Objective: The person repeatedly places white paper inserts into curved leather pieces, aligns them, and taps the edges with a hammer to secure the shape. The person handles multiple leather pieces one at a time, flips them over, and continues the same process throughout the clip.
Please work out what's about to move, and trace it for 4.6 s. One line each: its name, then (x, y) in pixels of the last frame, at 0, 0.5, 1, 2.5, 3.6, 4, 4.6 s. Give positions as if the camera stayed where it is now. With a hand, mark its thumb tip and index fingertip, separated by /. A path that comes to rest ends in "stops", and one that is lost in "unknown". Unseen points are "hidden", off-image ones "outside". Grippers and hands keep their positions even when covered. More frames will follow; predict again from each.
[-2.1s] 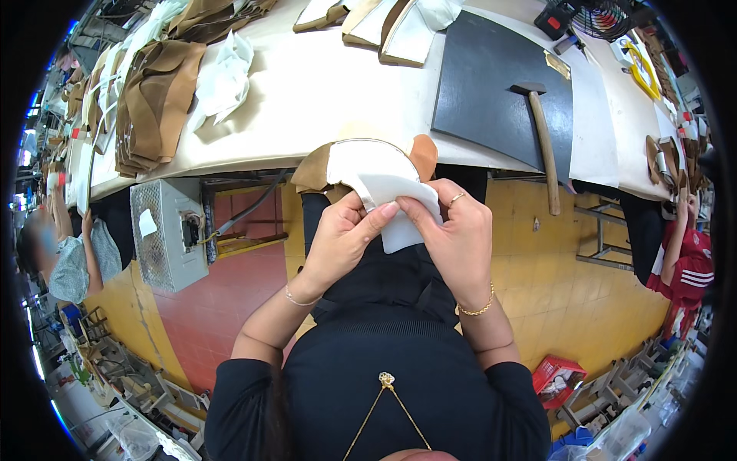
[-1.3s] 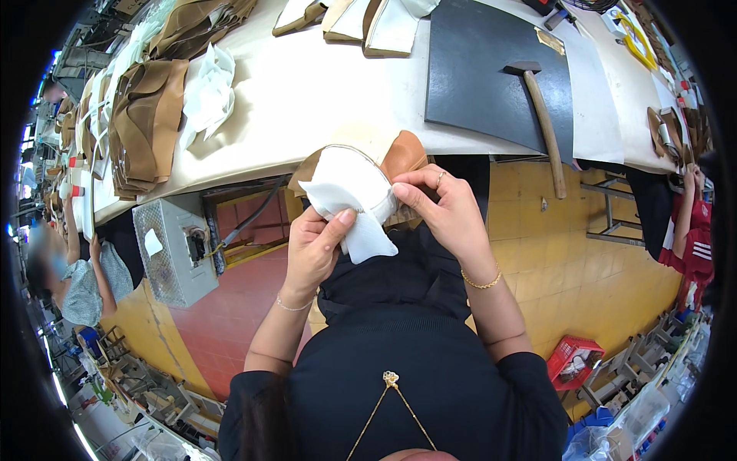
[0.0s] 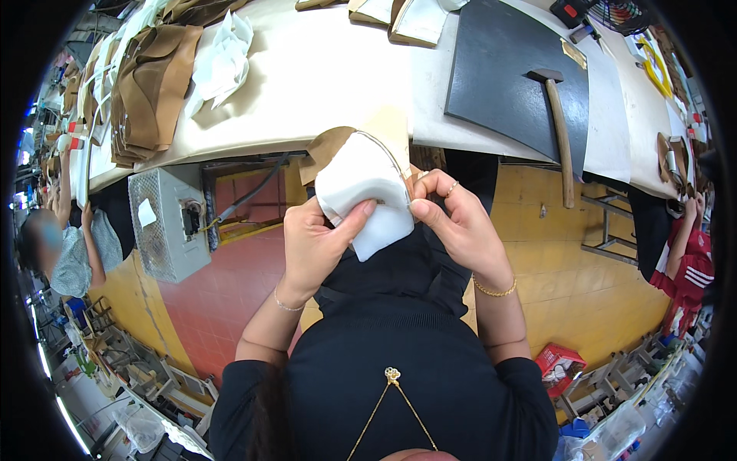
brown leather shoe upper with white lining: (363, 156) (369, 153) (367, 155) (368, 159) (359, 229) (374, 228) (390, 265)
white paper insert: (374, 217) (380, 214) (375, 210) (366, 203) (362, 206) (375, 208) (364, 245)
left hand: (369, 204)/(367, 192) (372, 205)/(367, 198) (370, 202)/(362, 188) (359, 187)/(358, 174) (330, 214)/(306, 204) (344, 233)/(323, 202) (403, 254)/(386, 223)
right hand: (403, 206)/(416, 204) (393, 201)/(420, 199) (384, 195)/(411, 186) (425, 160)/(427, 135) (397, 175)/(411, 155) (425, 162)/(432, 147) (432, 267)/(394, 190)

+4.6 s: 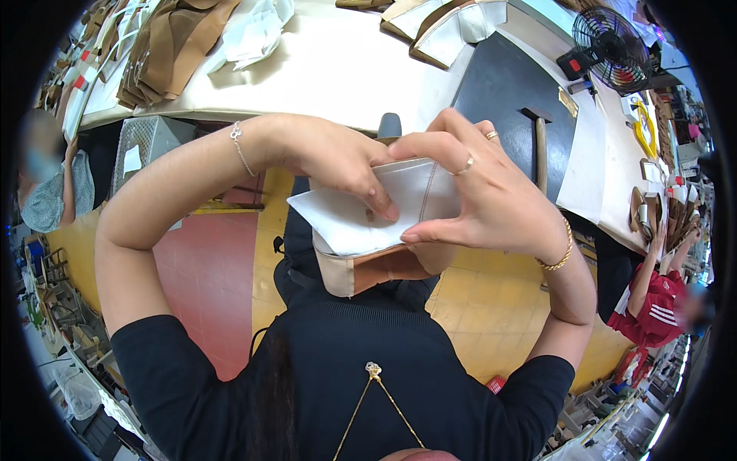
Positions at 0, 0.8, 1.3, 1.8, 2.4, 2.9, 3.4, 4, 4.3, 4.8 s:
brown leather shoe upper with white lining: (380, 236) (365, 245) (360, 244) (403, 122) (379, 132) (382, 136) stops
white paper insert: (359, 213) (349, 218) (346, 220) (428, 95) hidden hidden hidden hidden hidden hidden
wooden-handled hammer: (541, 156) (541, 156) (541, 156) (541, 156) (541, 156) (541, 156) (541, 156) (542, 144) (455, 113) (436, 158)
left hand: (395, 225)/(378, 204) (383, 224)/(381, 218) (381, 221)/(375, 216) (353, 90)/(342, 68) (349, 166)/(370, 130) (356, 170)/(369, 129) (396, 198)/(366, 133) (405, 177)/(363, 139) stops
right hand: (418, 244)/(401, 165) (410, 254)/(401, 238) (417, 269)/(410, 227) (514, 98)/(521, 89) (432, 172)/(416, 138) (421, 174)/(409, 138) (409, 177)/(408, 137) (537, 132)/(544, 130) (461, 135)/(449, 102) (435, 176)/(418, 139)

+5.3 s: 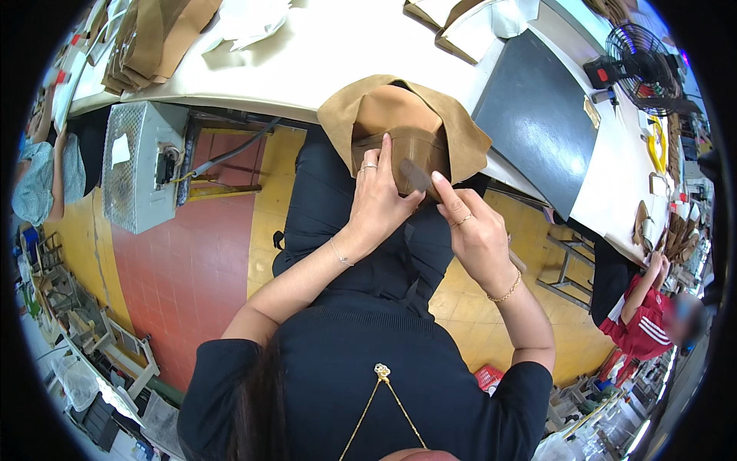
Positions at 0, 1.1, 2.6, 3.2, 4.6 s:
brown leather shoe upper with white lining: (401, 133) (402, 134) (405, 133) (420, 132) (406, 144)
wooden-handled hammer: (461, 213) (481, 166) (468, 184) (560, 182) (561, 188)
left hand: (422, 189)/(382, 137) (417, 186)/(380, 134) (418, 186)/(382, 137) (397, 167)/(390, 122) (287, 145)/(299, 136)
right hand: (447, 214)/(439, 178) (468, 170)/(469, 135) (457, 182)/(465, 154) (549, 154)/(558, 140) (487, 185)/(487, 174)

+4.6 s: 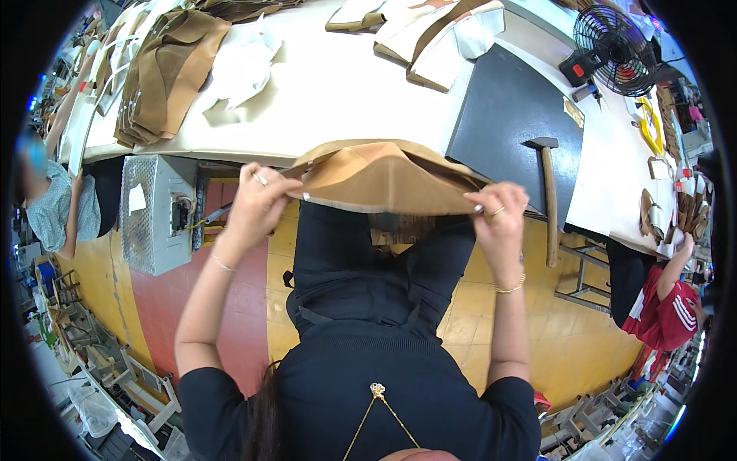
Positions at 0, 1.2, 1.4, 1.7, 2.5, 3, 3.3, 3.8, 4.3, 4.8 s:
brown leather shoe upper with white lining: (386, 179) (352, 73) (316, 25) outside outside stops
white paper insert: hidden (357, 35) outside hidden hidden hidden hidden hidden hidden hidden
white paper insert: (137, 198) hidden hidden hidden hidden (149, 201) (147, 198) (122, 179) (357, 145) (435, 169)
left hand: (285, 191)/(294, 182) (236, 60)/(242, 53) (207, 30)/(214, 23) outside (145, 60)/(146, 46) (141, 193)/(136, 196) (137, 198)/(136, 203) (109, 182)/(109, 184) (319, 123)/(328, 132) (404, 173)/(426, 168)
right hand: (474, 206)/(471, 195) (480, 31)/(484, 41) outside outside (370, 32)/(356, 16) (439, 108)/(437, 97) (455, 126)/(453, 116) (430, 123)/(428, 112) (396, 145)/(381, 89) (452, 156)/(459, 149)

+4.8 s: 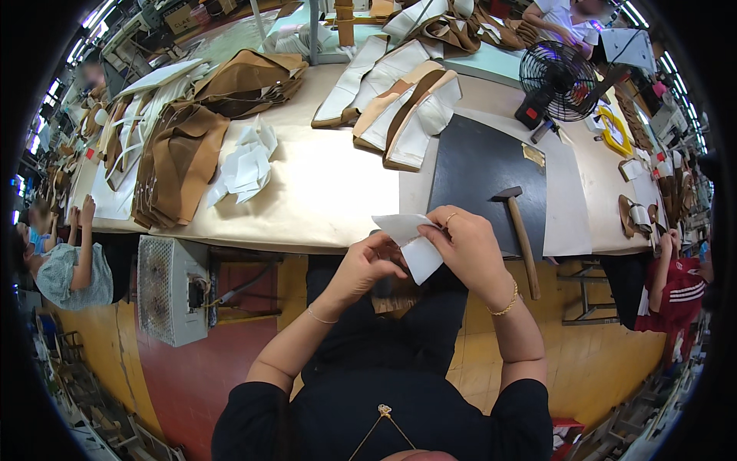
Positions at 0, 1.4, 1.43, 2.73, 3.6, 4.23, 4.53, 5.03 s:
white paper insert: (412, 242) (445, 242) (444, 243) (444, 253) (393, 278) (385, 288) (384, 287) (365, 290)
white paper insert: hidden (174, 217) (169, 229) (156, 272) stops
brown leather shoe upper with white lining: (349, 81) (349, 81) (349, 81) (345, 80) (355, 243) (353, 250) stops
left hand: (387, 250)/(406, 242) (160, 226)/(159, 220) (154, 239)/(153, 232) (332, 71)/(342, 69) (340, 256)/(370, 256) (363, 276)/(378, 271) (376, 285)/(378, 267) (358, 285)/(361, 269)
right hand: (423, 230)/(427, 223) (452, 230)/(456, 230) (451, 231)/(456, 231) (447, 245)/(444, 241) (393, 267)/(402, 259) (390, 276)/(398, 269) (388, 277)/(399, 269) (405, 283)/(409, 262)

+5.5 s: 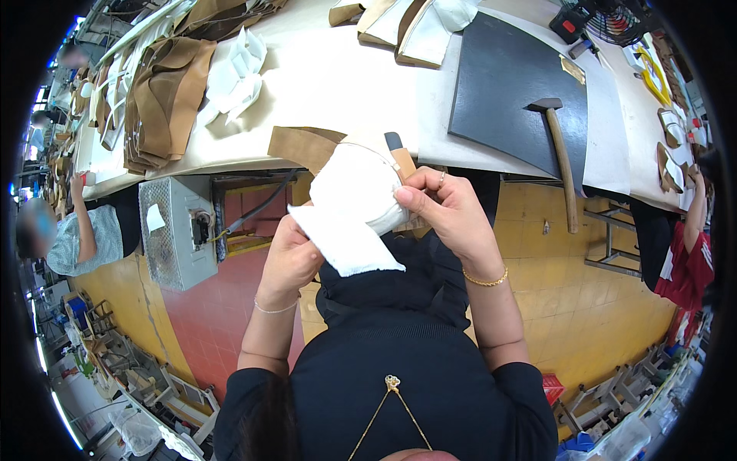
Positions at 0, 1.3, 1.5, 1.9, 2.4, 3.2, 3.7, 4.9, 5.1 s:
white paper insert: (346, 242) (387, 224) (386, 222) (386, 227) (385, 229) (356, 236) (358, 241) (377, 228) (377, 227)
left hand: (337, 232)/(346, 202) (384, 232)/(380, 196) (386, 228)/(382, 195) (382, 224)/(384, 201) (375, 225)/(376, 202) (357, 233)/(351, 207) (359, 235)/(351, 210) (358, 216)/(356, 205) (363, 211)/(358, 198)
right hand: (394, 191)/(396, 199) (414, 224)/(404, 203) (413, 224)/(407, 203) (406, 217)/(410, 204) (398, 210)/(410, 206) (405, 214)/(418, 197) (395, 216)/(405, 224) (395, 212)/(406, 207) (380, 211)/(400, 204)

